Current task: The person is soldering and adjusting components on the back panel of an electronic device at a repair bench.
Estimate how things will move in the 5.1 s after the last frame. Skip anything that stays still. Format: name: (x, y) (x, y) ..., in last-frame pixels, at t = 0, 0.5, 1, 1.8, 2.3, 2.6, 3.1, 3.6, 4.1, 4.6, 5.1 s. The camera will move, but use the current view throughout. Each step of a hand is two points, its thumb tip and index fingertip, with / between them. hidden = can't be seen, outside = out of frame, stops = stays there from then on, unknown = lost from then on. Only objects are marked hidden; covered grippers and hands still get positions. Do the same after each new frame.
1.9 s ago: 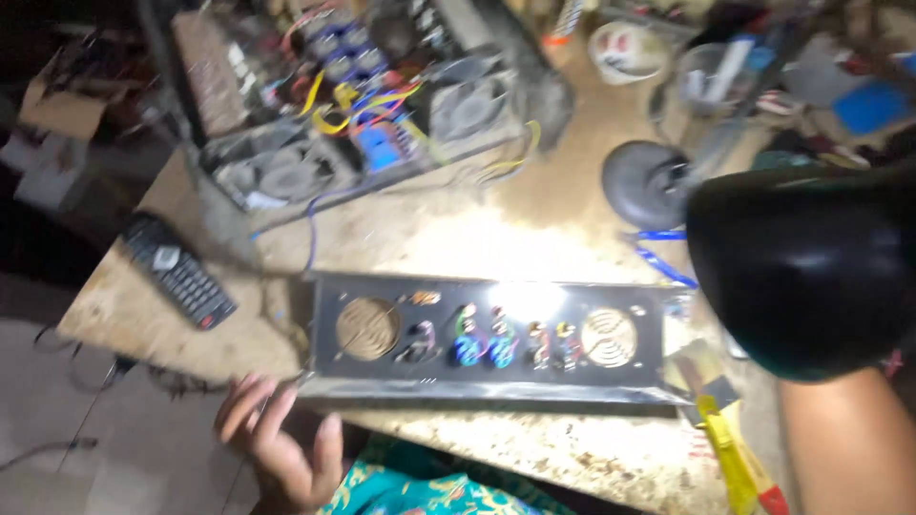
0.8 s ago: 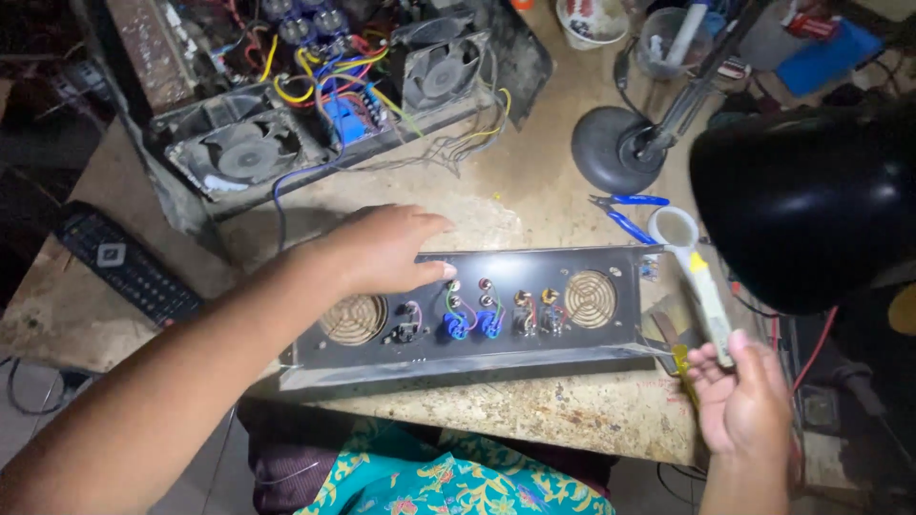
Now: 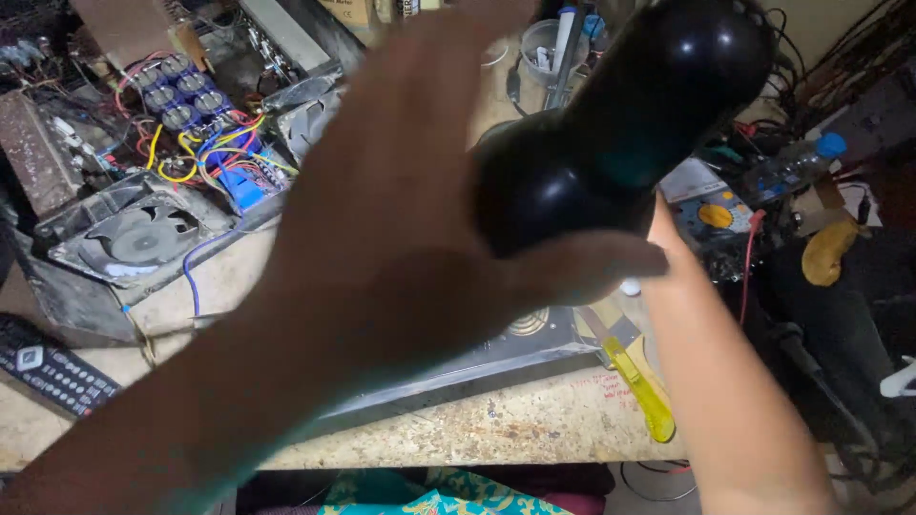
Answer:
black metal back panel with fan grilles: (479, 358) (479, 358) (479, 358) (359, 333) (367, 332) (376, 329) (387, 326) (399, 320) (403, 320) (400, 319) (395, 322)
slim beige cutter with yellow tip: hidden hidden (648, 136) (371, 375) stops
black desk lamp: (601, 143) (547, 157) (505, 169) stops
right hand: (636, 226)/(643, 240) (535, 153)/(560, 142) (619, 160)/(607, 187) (375, 381)/(372, 366) (369, 379)/(370, 368) (371, 377)/(370, 368) (374, 380)/(374, 372) (375, 381)/(382, 380) (376, 383)/(378, 382) stops

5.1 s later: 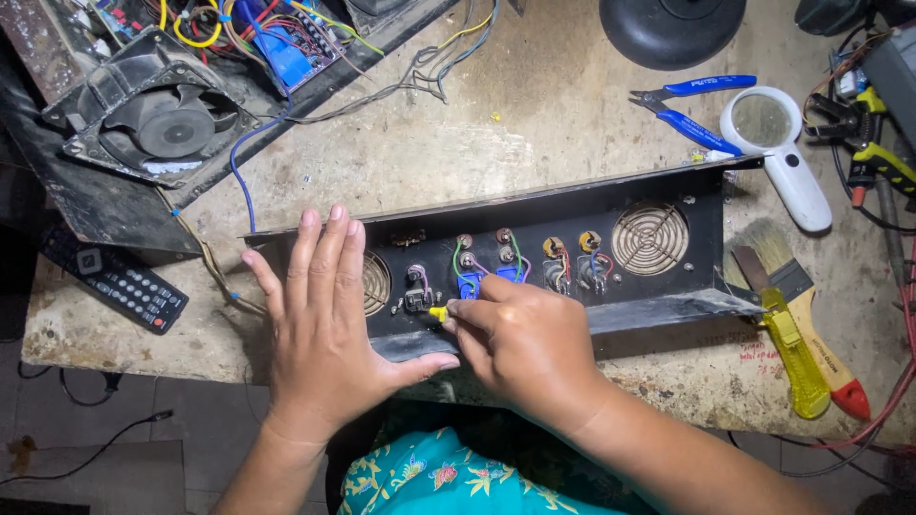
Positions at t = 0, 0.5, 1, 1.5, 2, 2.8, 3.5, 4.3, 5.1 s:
black metal back panel with fan grilles: (491, 266) (486, 268) (487, 269) (486, 268) (477, 273) (470, 278) (465, 285) (429, 327) (482, 338)
slim beige cutter with yellow tip: (449, 316) (443, 313) (445, 315) (445, 314) (443, 317) (444, 321) (629, 340) (627, 281) outside
left hand: (458, 360)/(354, 226) (456, 361)/(353, 226) (457, 363)/(353, 226) (456, 360)/(352, 227) (451, 360)/(348, 230) (448, 362)/(345, 230) (285, 382)/(281, 373) outside (412, 498)/(439, 429)
right hand: (448, 327)/(451, 318) (441, 322)/(455, 322) (448, 321)/(463, 330) (449, 322)/(456, 322) (447, 325)/(454, 326) (446, 327)/(450, 313) (604, 366)/(613, 310) (600, 309)/(652, 236) outside/(597, 487)

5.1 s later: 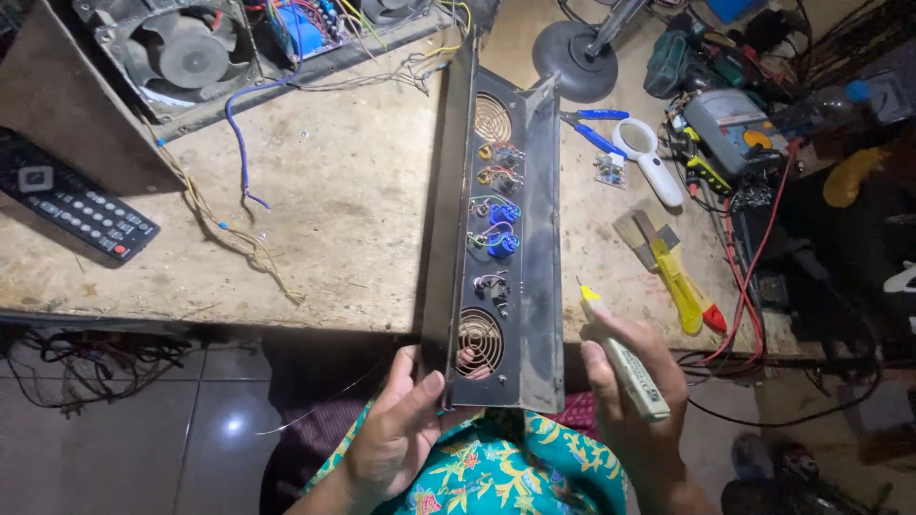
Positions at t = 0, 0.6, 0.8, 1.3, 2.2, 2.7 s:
black metal back panel with fan grilles: (494, 236) (511, 230) (516, 229) (518, 227) (524, 217) (586, 189)
slim beige cutter with yellow tip: (627, 360) (635, 354) (606, 356) (601, 347) (663, 318) (790, 259)
left hand: (440, 375)/(443, 341) (540, 388)/(508, 343) (555, 384)/(517, 349) (557, 381)/(467, 305) (554, 370)/(459, 267) (525, 218)/(540, 181)
right hand: (593, 355)/(598, 320) (611, 352)/(627, 326) (584, 351)/(602, 335) (577, 346)/(591, 327) (636, 317)/(639, 296) (751, 255)/(762, 217)

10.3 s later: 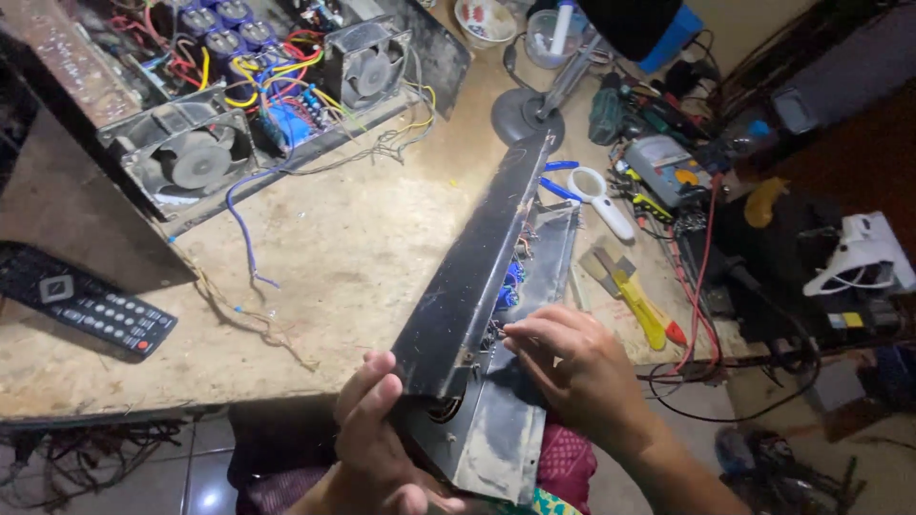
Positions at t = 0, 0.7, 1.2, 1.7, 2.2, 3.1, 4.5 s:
black metal back panel with fan grilles: (487, 300) (491, 309) (466, 298) (457, 296) (456, 300) (466, 298) (475, 247)
left hand: (413, 501)/(385, 440) (464, 462)/(373, 415) (368, 364)/(339, 335) (359, 345)/(330, 326) (353, 344)/(322, 328) (393, 353)/(355, 335) (398, 386)/(380, 378)
right hand: (507, 347)/(505, 330) (530, 318)/(527, 322) (502, 309)/(502, 311) (485, 304)/(484, 305) (477, 298)/(480, 299) (495, 288)/(513, 307) (444, 303)/(442, 292)

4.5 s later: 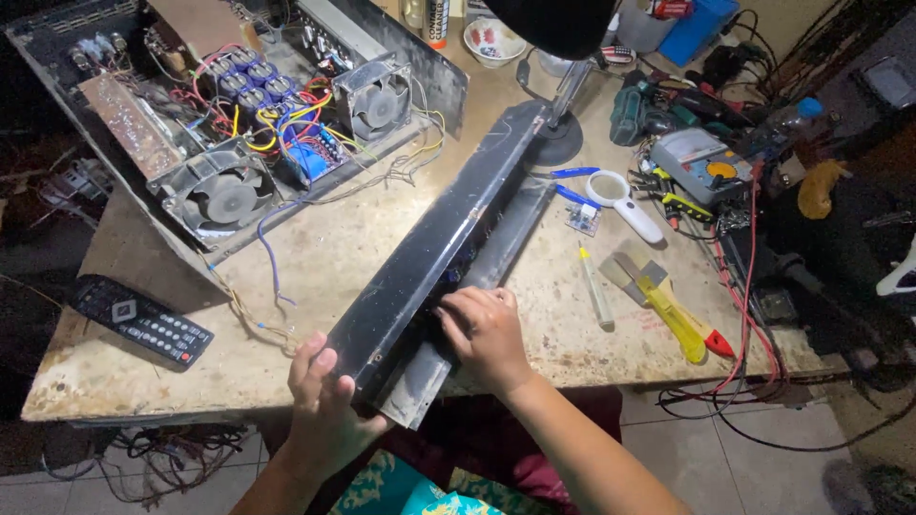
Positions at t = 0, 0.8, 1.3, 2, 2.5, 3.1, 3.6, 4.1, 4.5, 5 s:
black metal back panel with fan grilles: (458, 257) (435, 231) (433, 213) (449, 212) (444, 211) (441, 213) stops
left hand: (387, 395)/(339, 383) (407, 385)/(351, 343) (402, 279)/(400, 244) (429, 271)/(421, 231) (427, 271)/(421, 231) (422, 270)/(417, 230) (427, 275)/(421, 233) (419, 272)/(414, 231) (427, 278)/(421, 234) (415, 272)/(410, 230)
right hand: (437, 314)/(436, 304) (445, 279)/(445, 269) (427, 285)/(432, 283) (439, 286)/(445, 296) (440, 287)/(446, 295) (436, 288)/(442, 295) (440, 291)/(446, 298) (429, 289)/(438, 293) (445, 294)/(452, 298) (441, 293)/(437, 280)

